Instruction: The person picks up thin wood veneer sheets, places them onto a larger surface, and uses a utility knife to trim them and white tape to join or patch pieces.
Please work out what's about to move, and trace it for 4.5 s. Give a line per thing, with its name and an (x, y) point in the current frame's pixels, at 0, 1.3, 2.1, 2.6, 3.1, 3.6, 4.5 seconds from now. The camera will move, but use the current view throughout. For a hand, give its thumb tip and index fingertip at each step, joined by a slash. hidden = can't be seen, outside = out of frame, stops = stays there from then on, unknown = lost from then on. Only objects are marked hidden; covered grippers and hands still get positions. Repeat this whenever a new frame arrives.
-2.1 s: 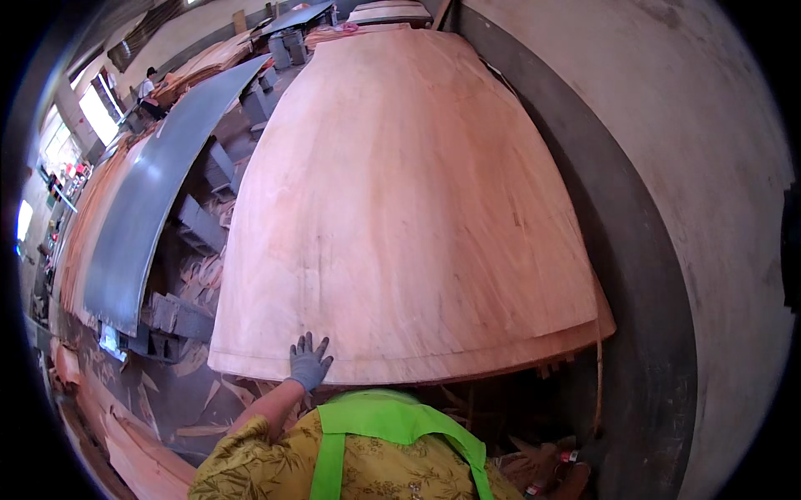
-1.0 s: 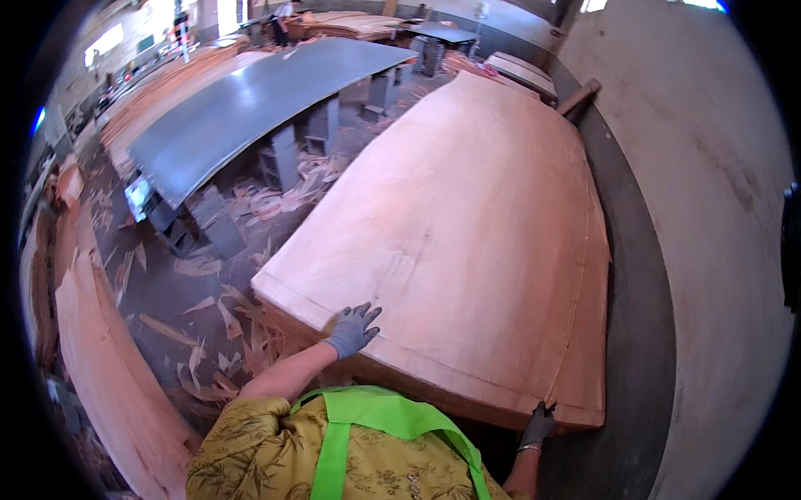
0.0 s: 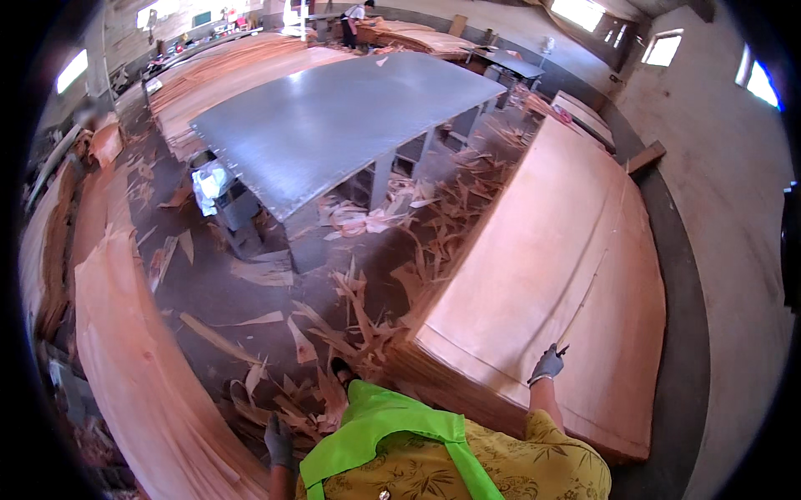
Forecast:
long thin bamboo stick: (598, 269) (248, 108) (180, 118) (168, 116) (176, 114) (179, 112) (195, 95)
black utility knife: (562, 350) (189, 172) (167, 157) (165, 141) (177, 144) (174, 144) (173, 128)
large veneer sheet with holes: (238, 85) (238, 85) (238, 85) (238, 85) (238, 85) (238, 85) (202, 94)
left hand: (282, 423)/(275, 412) (164, 182)/(170, 185) (127, 156)/(128, 158) (127, 141)/(128, 141) (133, 129)/(134, 131) (141, 123)/(142, 125) (141, 117)/(140, 119)
right hand: (554, 343)/(548, 349) (191, 163)/(190, 167) (163, 160)/(165, 161) (165, 139)/(165, 141) (173, 145)/(175, 148) (170, 144)/(172, 147) (171, 128)/(172, 129)

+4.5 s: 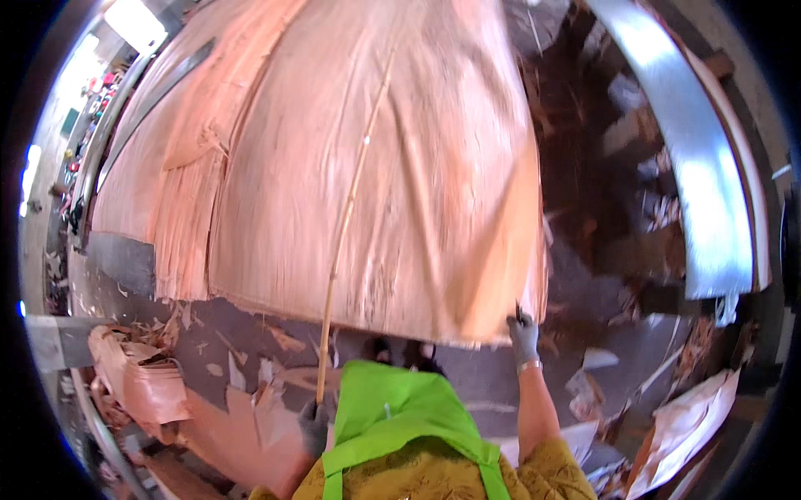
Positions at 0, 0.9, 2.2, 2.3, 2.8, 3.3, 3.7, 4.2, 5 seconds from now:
long thin bamboo stick: (355, 181) (405, 150) (453, 406) (439, 411) (466, 431) (505, 456) hidden hidden (744, 344)
black utility knife: (518, 312) (319, 300) (474, 353) (461, 362) (468, 359) hidden hidden hidden (762, 304)
large veneer sheet with holes: (382, 162) (309, 158) (313, 186) (311, 190) (313, 184) (323, 179) (416, 210) (615, 258) (724, 217)
left hand: (321, 406)/(325, 408) (418, 360)/(419, 349) (283, 311)/(297, 314) (283, 311)/(296, 316) (288, 309)/(295, 309) (291, 313)/(296, 313) (312, 319)/(317, 312) (404, 300)/(409, 292) (629, 248)/(623, 242)
right hand: (509, 319)/(511, 316) (320, 306)/(332, 301) (454, 353)/(460, 352) (442, 360)/(447, 365) (445, 361)/(454, 354) (507, 394)/(528, 377) (621, 447)/(630, 430) (711, 415)/(705, 420) (753, 304)/(756, 293)

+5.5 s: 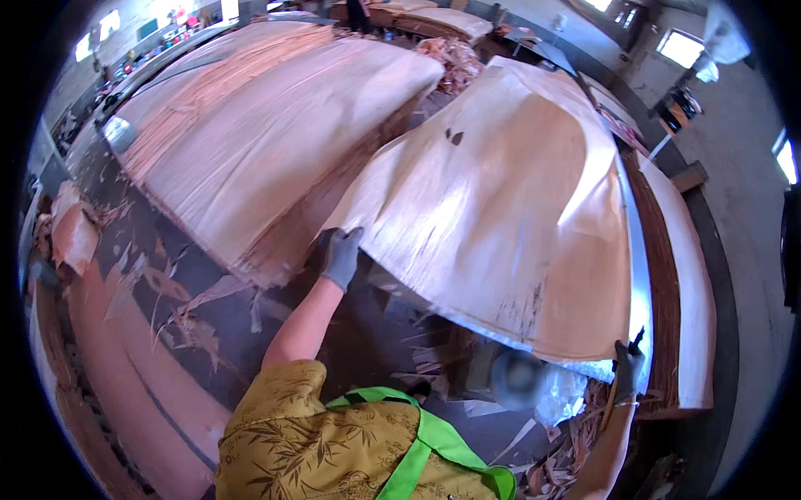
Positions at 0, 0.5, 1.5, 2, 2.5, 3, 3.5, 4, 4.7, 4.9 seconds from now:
long thin bamboo stick: (609, 403) (632, 398) (639, 306) (612, 380) (603, 382) (623, 355) (615, 379) (622, 402) (621, 357) (615, 362)
black utility knife: (637, 339) (644, 345) (643, 327) (638, 344) (633, 360) (628, 376) (616, 393) (607, 426) (589, 472) (581, 482)
large veneer sheet with holes: (501, 200) (514, 217) (516, 207) (516, 220) (516, 225) (531, 224) (535, 237) (560, 236) (549, 253) (546, 268)
left hand: (359, 233)/(355, 234) (375, 245)/(378, 242) (388, 271)/(366, 254) (452, 302)/(447, 293) (487, 315)/(483, 306) (484, 313)/(478, 304) (481, 313)/(473, 304) (484, 312)/(475, 300) (472, 308)/(473, 300) (466, 308)/(466, 302)
right hand: (620, 346)/(631, 335) (633, 350)/(633, 355) (636, 330)/(636, 333) (605, 418)/(607, 423) (597, 405)/(599, 408) (618, 379)/(618, 381) (608, 394)/(606, 400) (613, 437)/(613, 439) (584, 468)/(583, 473) (577, 479)/(577, 483)

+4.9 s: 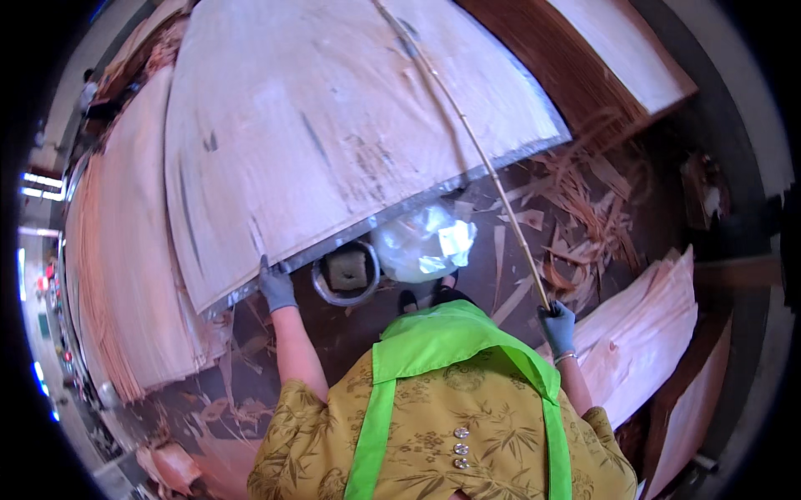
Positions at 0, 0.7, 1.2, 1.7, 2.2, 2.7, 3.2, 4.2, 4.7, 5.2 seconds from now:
long thin bamboo stick: (476, 144) (486, 95) (603, 107) hidden hidden hidden hidden hidden hidden (600, 16)
black utility knife: (551, 310) (600, 284) hidden hidden hidden hidden hidden hidden hidden (618, 134)
large veneer sheet with holes: (338, 119) (379, 96) stops
narrow pinkish veneer strip: hidden hidden hidden hidden (599, 396) (582, 424) (580, 418) (577, 402) (542, 418) (554, 416)
left hand: (263, 263)/(263, 256) (432, 157)/(413, 144) (501, 96)/(486, 81) (517, 142)/(501, 133) (588, 263)/(581, 280) (600, 376)/(609, 393) (592, 394)/(584, 392) (584, 382)/(591, 400) (548, 401)/(552, 422) (561, 425)/(544, 431)
right hand: (540, 309)/(546, 313) (595, 282)/(599, 285) (642, 198)/(643, 202) (638, 72)/(642, 78) (551, 57)/(547, 53) (585, 86)/(578, 81) (582, 111)/(574, 108) (609, 114)/(604, 112) (641, 128)/(636, 124) (621, 139)/(617, 136)

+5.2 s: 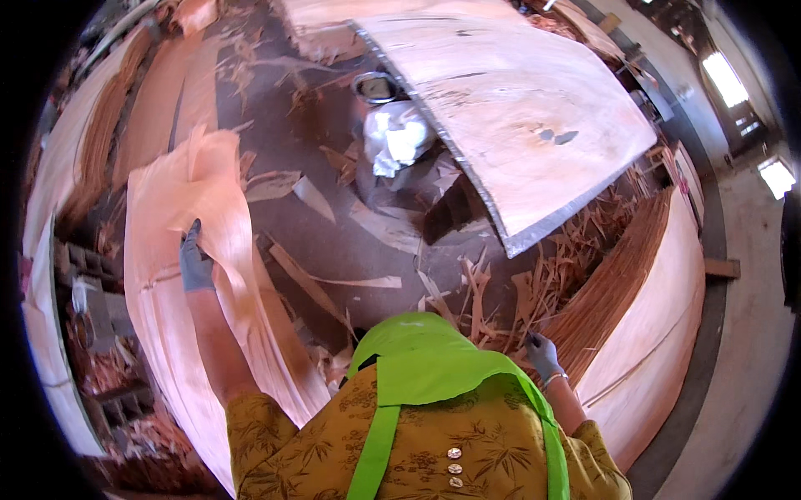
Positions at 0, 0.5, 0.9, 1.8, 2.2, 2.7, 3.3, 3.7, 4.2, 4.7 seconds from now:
black utility knife: (531, 337) (555, 270) (623, 182) (613, 171) (627, 174) (619, 152) (578, 126) (565, 115) (559, 108) (499, 128)
narrow pinkish veneer strip: (219, 212) (491, 101) (580, 122) (572, 177) (575, 176) (584, 172) (545, 159) (536, 150) (538, 146) (527, 150)
left hand: (203, 227)/(202, 214) (511, 103)/(500, 82) (621, 133)/(608, 110) (580, 219)/(572, 214) (543, 161)/(543, 145) (564, 154)/(557, 151) (500, 140)/(496, 139) (504, 132)/(496, 122) (517, 147)/(509, 134) (508, 142)/(497, 131)
right hand: (526, 341)/(527, 340) (549, 277)/(549, 266) (612, 193)/(617, 177) (618, 174)/(619, 171) (631, 173)/(631, 168) (619, 155)/(618, 150) (580, 132)/(579, 128) (565, 121)/(564, 117) (560, 118)/(557, 111) (508, 135)/(504, 135)

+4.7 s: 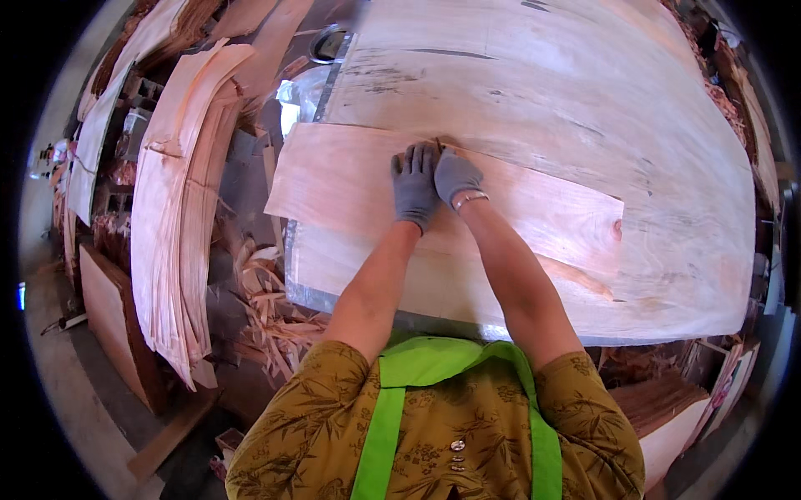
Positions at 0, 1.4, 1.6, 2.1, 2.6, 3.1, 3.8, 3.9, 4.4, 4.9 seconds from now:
black utility knife: (439, 146) (564, 255) (608, 257) (566, 211) (441, 146) (460, 153) (595, 242) (604, 261) (624, 213) (642, 213)
narrow pinkish veneer strip: (444, 200) (483, 210) (485, 211) (462, 203) (428, 204) (461, 204) (484, 214) stops
left hand: (437, 173)/(428, 148) (463, 200)/(470, 188) (458, 204)/(466, 190) (464, 199)/(468, 188) (458, 191)/(456, 169) (465, 180)/(456, 155) (460, 179)/(465, 151) (463, 178)/(468, 151) (463, 178)/(465, 151) (461, 178)/(453, 144)
right hand: (443, 162)/(448, 161) (577, 256)/(564, 249) (614, 258)/(606, 253) (574, 220)/(578, 220) (459, 152)/(461, 151) (476, 163)/(481, 161) (602, 251)/(604, 252) (607, 272)/(610, 272) (623, 226)/(628, 217) (643, 219)/(645, 215)

